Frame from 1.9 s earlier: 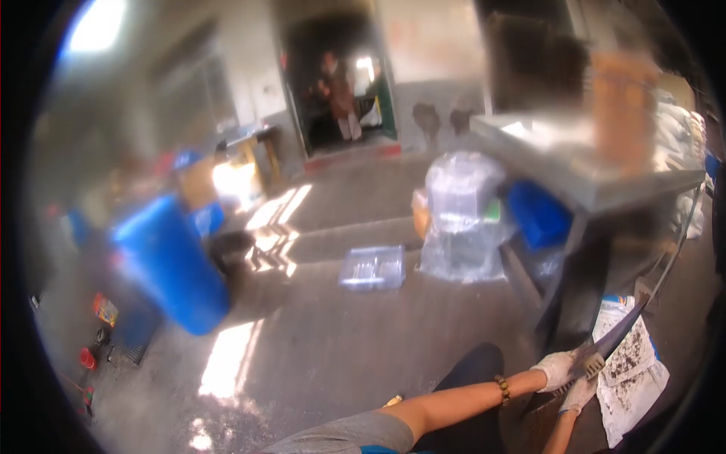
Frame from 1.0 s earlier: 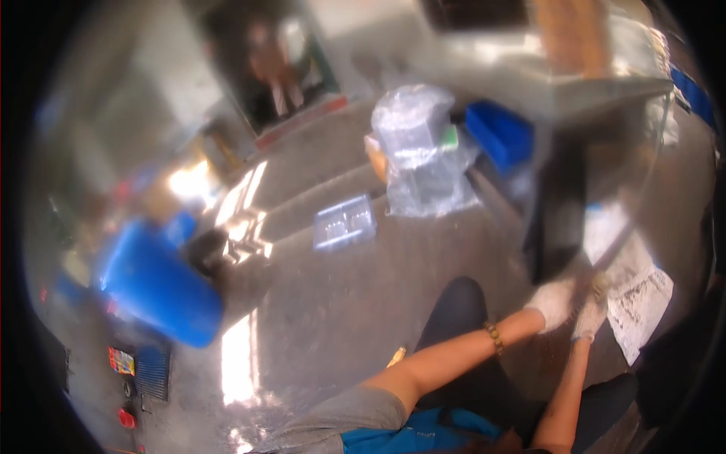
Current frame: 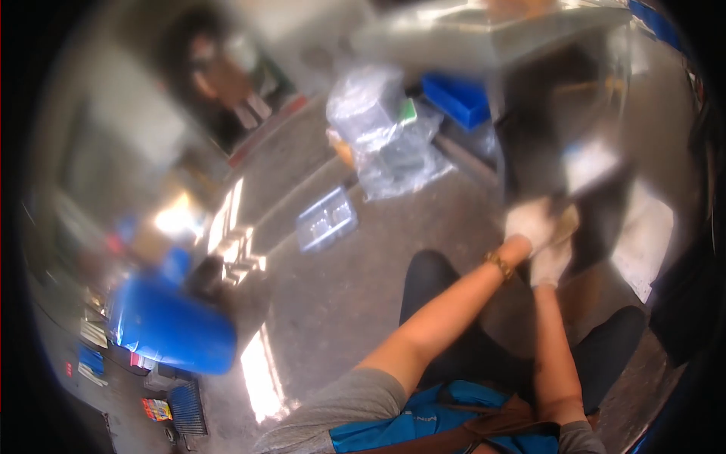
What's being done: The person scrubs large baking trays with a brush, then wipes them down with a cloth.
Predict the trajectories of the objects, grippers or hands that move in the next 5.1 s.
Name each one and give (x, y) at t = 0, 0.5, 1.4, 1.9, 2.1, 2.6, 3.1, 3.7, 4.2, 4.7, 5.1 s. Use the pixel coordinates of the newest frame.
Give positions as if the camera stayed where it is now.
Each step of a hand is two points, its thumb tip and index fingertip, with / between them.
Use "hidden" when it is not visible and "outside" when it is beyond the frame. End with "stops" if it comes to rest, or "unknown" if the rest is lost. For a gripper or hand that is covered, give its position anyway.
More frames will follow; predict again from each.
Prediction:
large black baking tray: (590, 225) (574, 222) (563, 228) (557, 242) (559, 238) (564, 240) (562, 242) (565, 235) (568, 215) (550, 200) (548, 202)
wooden scrub brush: (565, 225) (589, 233) (565, 250) (584, 238) (588, 236) (609, 214) (606, 216) (602, 230) (584, 193) (568, 260) (588, 238)
left hand: (559, 207)/(549, 211) (554, 227)/(546, 227) (526, 208)/(514, 206) (516, 223)/(509, 219) (516, 221)/(507, 219) (524, 223)/(514, 220) (519, 232)/(509, 228) (524, 229)/(508, 224) (550, 183)/(538, 179) (513, 162)/(501, 160) (509, 154)/(498, 149)
right hand: (546, 230)/(558, 220) (584, 231)/(590, 227) (559, 236)/(559, 235) (588, 217)/(588, 218) (587, 217)/(584, 215) (600, 189)/(598, 186) (598, 196)/(596, 197) (599, 218)/(598, 218) (572, 189)/(576, 187) (569, 259)/(568, 262) (592, 236)/(588, 240)

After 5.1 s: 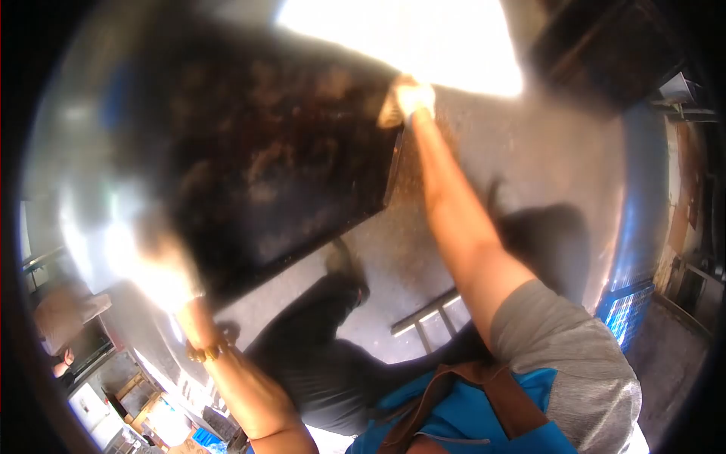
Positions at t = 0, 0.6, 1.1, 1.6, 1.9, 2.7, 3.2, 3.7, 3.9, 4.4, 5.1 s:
large black baking tray: (278, 153) (290, 167) (283, 197) (282, 212) (277, 218) (270, 226) (276, 234) (284, 191) (254, 214) (240, 291) (266, 287)
wooden scrub brush: (394, 104) (417, 109) (416, 90) (393, 192) (384, 194) (290, 233) (262, 258) (428, 245) stops
left hand: (150, 206)/(143, 205) (153, 192)/(145, 196) (150, 213)/(146, 193) (149, 207)/(135, 194) (152, 200)/(131, 195) (162, 199)/(153, 209) (163, 204)/(153, 210) (163, 206)/(153, 202) (164, 229)/(154, 224) (139, 304)/(130, 294) (239, 282)/(240, 276)
right hand: (396, 86)/(395, 95) (413, 101)/(414, 95) (416, 113)/(414, 99) (403, 217)/(399, 203) (384, 204)/(382, 194) (297, 249)/(292, 247) (283, 275)/(269, 266) (404, 134)/(420, 123) (241, 113)/(266, 32) (309, 202)/(305, 179) (328, 227)/(328, 218)

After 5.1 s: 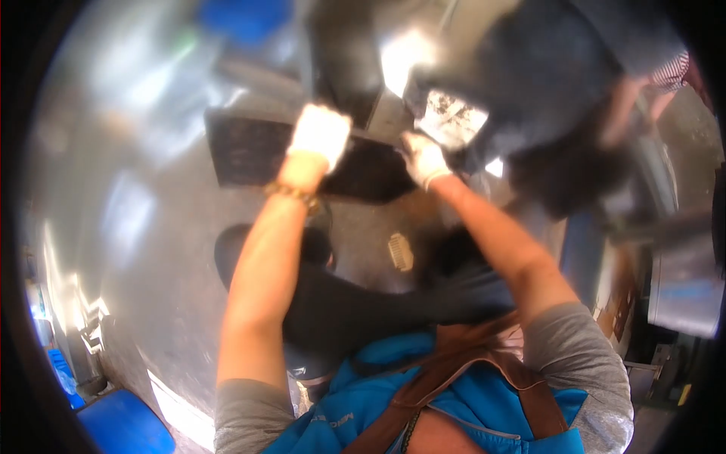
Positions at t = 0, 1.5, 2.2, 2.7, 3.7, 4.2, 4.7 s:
large black baking tray: (329, 161) (349, 114) (368, 113) (361, 108) (500, 75) (501, 78) (477, 77)
left hand: (337, 131)/(334, 131) (324, 54)/(312, 50) (319, 65)/(310, 58) (270, 46)/(268, 55) (547, 120)/(568, 95) (436, 247)/(451, 237) (345, 172)/(341, 168)
right hand: (400, 149)/(404, 143) (391, 55)/(392, 44) (459, 107)/(467, 107) (422, 139)/(423, 130) (544, 125)/(532, 112) (565, 124)/(550, 115) (568, 128)/(553, 117)

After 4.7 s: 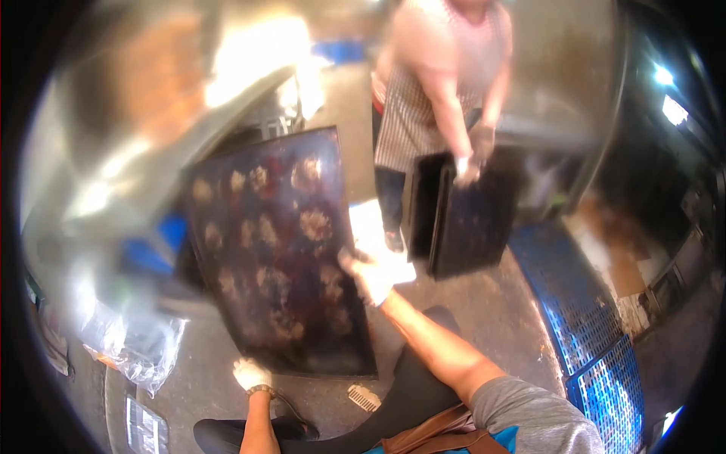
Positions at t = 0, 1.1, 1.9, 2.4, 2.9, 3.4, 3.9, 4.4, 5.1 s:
large black baking tray: (281, 255) (292, 314) (245, 322) (256, 322) (272, 325) (275, 326) (296, 326) (320, 324) (312, 328)
left hand: (258, 367)/(255, 365) (247, 249)/(243, 253) (135, 249)/(127, 245) (123, 298)/(119, 307) (146, 326)/(143, 325) (150, 330)/(148, 326) (166, 324)/(165, 319) (195, 336)/(193, 327) (272, 308)/(270, 303)
right hand: (342, 252)/(338, 246) (320, 289)/(320, 270) (334, 307)/(338, 299) (361, 262)/(379, 250) (376, 252)/(379, 244) (377, 254)/(375, 246) (392, 241)/(390, 233) (398, 235)/(397, 228) (319, 275)/(315, 265)

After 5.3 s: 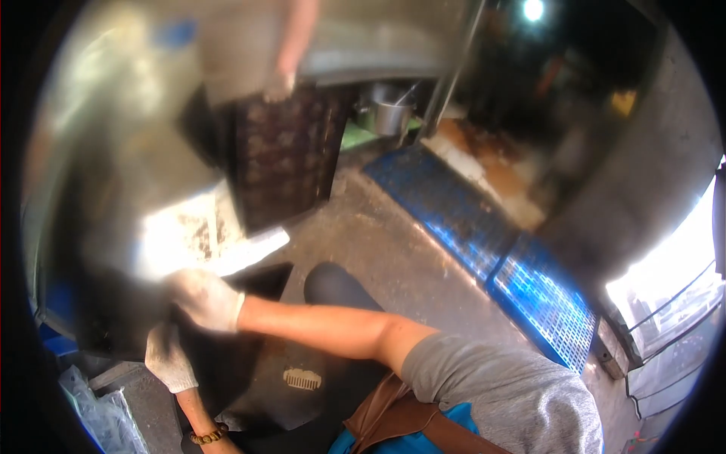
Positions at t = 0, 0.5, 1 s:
large black baking tray: (210, 346) (202, 339) (192, 353)
left hand: (171, 331)/(165, 327) (132, 350)/(122, 345) (112, 358)/(93, 351)
right hand: (176, 300)/(170, 293) (210, 285)/(213, 277) (187, 296)/(190, 283)

